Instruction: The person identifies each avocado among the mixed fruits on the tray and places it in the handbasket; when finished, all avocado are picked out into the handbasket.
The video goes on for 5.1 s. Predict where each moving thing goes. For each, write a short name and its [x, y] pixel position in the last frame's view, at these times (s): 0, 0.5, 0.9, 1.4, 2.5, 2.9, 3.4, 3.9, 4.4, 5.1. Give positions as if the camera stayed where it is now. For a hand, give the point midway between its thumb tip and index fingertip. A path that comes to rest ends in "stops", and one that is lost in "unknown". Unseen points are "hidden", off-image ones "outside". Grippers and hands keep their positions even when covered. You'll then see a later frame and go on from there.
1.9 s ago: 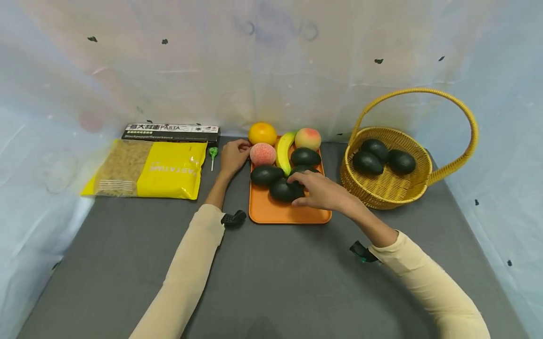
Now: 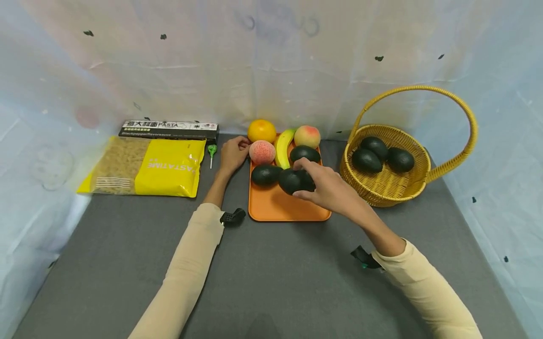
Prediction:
dark green avocado: [296, 182] [314, 165] [332, 152] [354, 136] [401, 142] [401, 163] [397, 171] stops
right hand: [290, 183] [312, 165] [332, 153] [355, 135] [401, 138] [399, 161] [395, 166] [392, 153] [371, 124] [336, 138]

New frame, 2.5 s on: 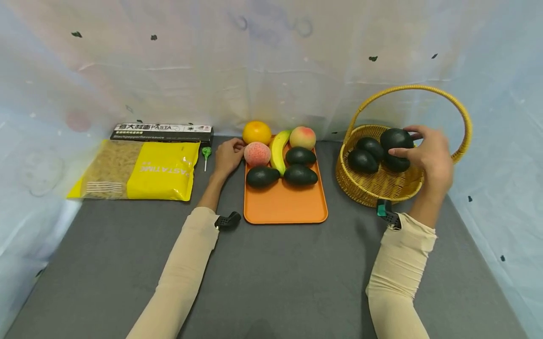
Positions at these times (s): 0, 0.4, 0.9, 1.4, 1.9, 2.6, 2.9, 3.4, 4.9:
dark green avocado: [396, 142] [397, 163] [394, 171] [394, 176] stops
right hand: [396, 138] [396, 161] [391, 166] [388, 154] [366, 125] [331, 139] [317, 149] [302, 161] [293, 177]

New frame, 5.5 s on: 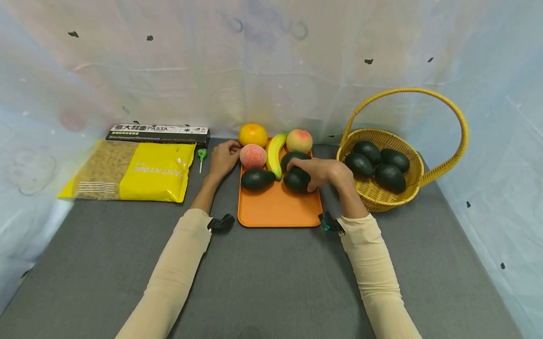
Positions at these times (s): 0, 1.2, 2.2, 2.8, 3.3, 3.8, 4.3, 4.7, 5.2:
dark green avocado: [299, 180] [341, 159] [354, 173] stops
right hand: [295, 181] [336, 158] [347, 168] [352, 164] [353, 157] [338, 149] [306, 145] [291, 152] [288, 160]

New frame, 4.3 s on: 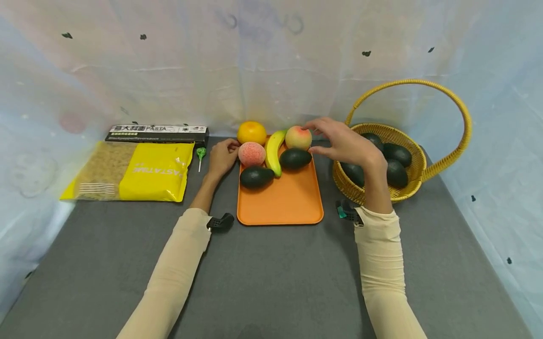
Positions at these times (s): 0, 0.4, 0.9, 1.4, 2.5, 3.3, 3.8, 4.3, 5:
dark green avocado: [295, 158] [295, 158] [294, 159] [295, 159] [295, 157] [333, 143] [377, 159] [383, 180] [381, 186]
right hand: [304, 142] [289, 149] [286, 158] [287, 160] [289, 160] [329, 146] [372, 159] [377, 176] [385, 178]

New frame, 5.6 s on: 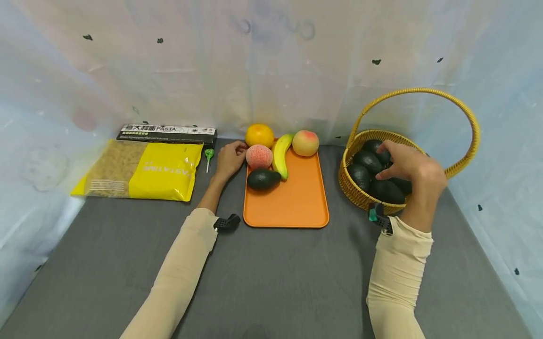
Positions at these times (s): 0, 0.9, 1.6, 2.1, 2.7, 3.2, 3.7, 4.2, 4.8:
dark green avocado: [264, 179] [264, 179] [264, 179] [264, 181] [265, 181] [267, 185] [280, 173] [338, 142] [380, 161]
right hand: [375, 164] [287, 169] [259, 188] [258, 187] [262, 182] [264, 191] [274, 178] [333, 144] [372, 162]

